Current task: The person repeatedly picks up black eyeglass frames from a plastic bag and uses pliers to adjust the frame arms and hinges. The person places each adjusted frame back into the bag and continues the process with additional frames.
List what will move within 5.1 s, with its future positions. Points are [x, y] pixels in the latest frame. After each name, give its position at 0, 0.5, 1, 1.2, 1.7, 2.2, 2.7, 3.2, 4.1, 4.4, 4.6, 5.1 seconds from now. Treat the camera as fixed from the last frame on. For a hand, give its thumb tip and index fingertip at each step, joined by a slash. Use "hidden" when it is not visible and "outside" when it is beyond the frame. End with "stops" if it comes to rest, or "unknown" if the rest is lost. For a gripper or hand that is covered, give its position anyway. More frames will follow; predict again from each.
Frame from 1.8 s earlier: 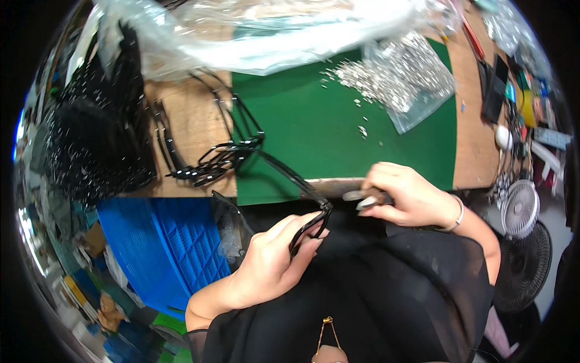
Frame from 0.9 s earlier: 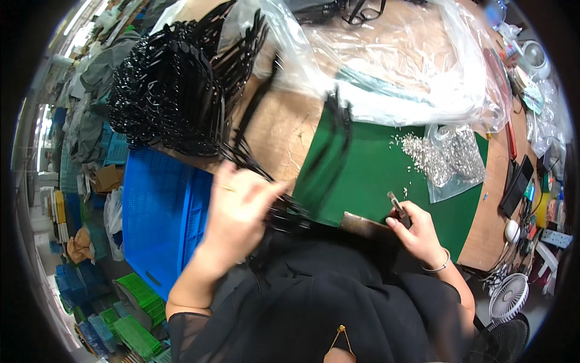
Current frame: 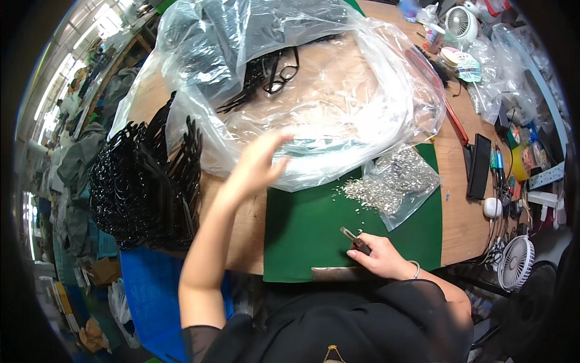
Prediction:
metal pliers: [357, 242] [364, 240] [368, 246] [350, 252] [369, 234] [364, 229] [372, 264] [358, 260] [343, 291] [341, 288] [352, 274] [379, 234]
black eyeglass frame: [281, 76] [286, 78] [239, 242] [255, 262] [296, 247] [301, 240] [326, 239] [325, 244] [326, 248] [328, 249] [324, 248] [306, 254]
left hand: [280, 157]/[285, 134] [295, 101]/[281, 88] [282, 257]/[274, 246] [305, 241]/[304, 234] [273, 263]/[269, 259] [309, 278]/[277, 237] [346, 286]/[314, 242] [344, 287]/[311, 243] [333, 297]/[307, 244] [330, 293]/[308, 246] [331, 288]/[310, 243] [313, 293]/[286, 247]
right hand: [349, 254]/[355, 249] [355, 251]/[361, 249] [363, 257]/[366, 247] [358, 258]/[359, 244] [370, 244]/[374, 236] [366, 238]/[371, 233] [351, 276]/[354, 273] [339, 282]/[339, 273] [344, 304]/[359, 296] [346, 304]/[358, 294] [351, 289]/[357, 277] [380, 242]/[385, 238]

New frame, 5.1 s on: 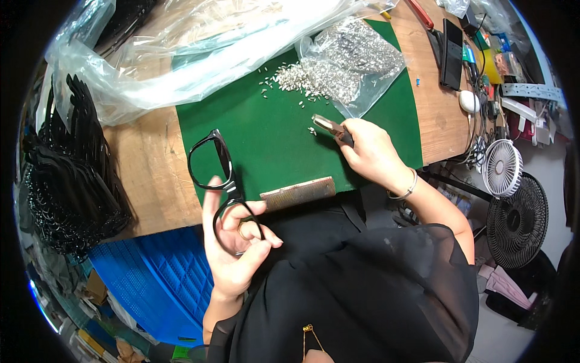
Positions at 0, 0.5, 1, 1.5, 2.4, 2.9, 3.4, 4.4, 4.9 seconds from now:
metal pliers: [337, 132] [329, 127] [318, 163] [327, 172] [310, 223] [309, 195] [325, 166] [323, 189] [308, 177]
black eyeglass frame: [229, 189] [267, 208] [286, 209] [280, 213] [280, 239] [202, 215] [139, 213] [149, 216] [157, 218]
bunch of black eyeglass frames: hidden hidden hidden hidden hidden hidden hidden outside [188, 29]
left hand: [266, 239]/[213, 182] [281, 236]/[279, 225] [309, 234]/[288, 196] [301, 249]/[285, 206] [291, 254]/[291, 236] [237, 226]/[216, 186] [189, 172]/[183, 162] [167, 4]/[126, 8] [182, 60]/[186, 31]
right hand: [341, 143]/[346, 136] [330, 139]/[338, 133] [293, 191]/[298, 185] [300, 208]/[300, 188] [309, 219]/[315, 209] [309, 192]/[307, 178] [322, 170]/[324, 160] [319, 177]/[318, 171] [319, 172]/[313, 161]

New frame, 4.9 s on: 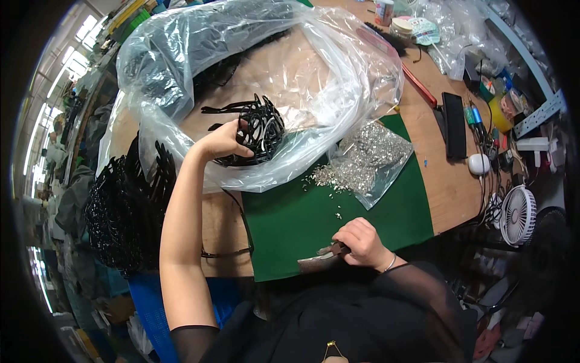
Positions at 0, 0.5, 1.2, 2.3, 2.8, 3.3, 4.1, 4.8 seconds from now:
metal pliers: [336, 249] [336, 250] [340, 243] [343, 222] [357, 246] [358, 242] [341, 242] [337, 247]
bunch of black eyeglass frames: [254, 132] [281, 155] [279, 161] stops
black eyeglass frame: hidden [248, 84] [272, 140] [284, 235] [301, 223] [297, 228] stops
left hand: [249, 152]/[251, 128] [259, 161]/[265, 132] [240, 118]/[261, 121] [320, 282]/[270, 236] [336, 269]/[286, 229] [337, 265]/[290, 236] [332, 269]/[282, 235] [327, 278]/[282, 234]
right hand: [345, 245]/[339, 236] [344, 247]/[339, 237] [349, 246]/[343, 234] [353, 229]/[351, 221] [338, 260]/[341, 256] [334, 258]/[338, 254] [324, 262]/[326, 259] [323, 266]/[321, 265]

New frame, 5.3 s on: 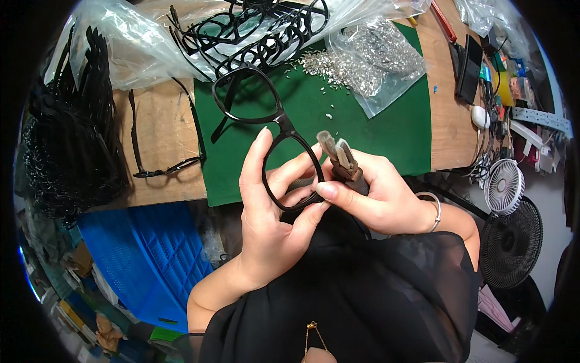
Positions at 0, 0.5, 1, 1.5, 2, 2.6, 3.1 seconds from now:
metal pliers: [344, 165] [343, 165] [321, 212] [318, 197] [350, 134] [338, 121] [345, 159]
black eyeglass frame: [283, 123] [272, 122] [270, 134] [273, 131] [275, 186] [297, 176] [305, 177]
left hand: [323, 204]/[262, 132] [320, 204]/[250, 133] [302, 224]/[243, 137] [299, 212]/[248, 133] [299, 239]/[258, 178] [307, 212]/[303, 198] [321, 212]/[303, 175]
right hand: [322, 191]/[317, 184] [315, 190]/[307, 174] [326, 235]/[331, 221] [331, 214]/[338, 195] [355, 151]/[356, 134] [342, 135]/[348, 128] [320, 172]/[325, 166]

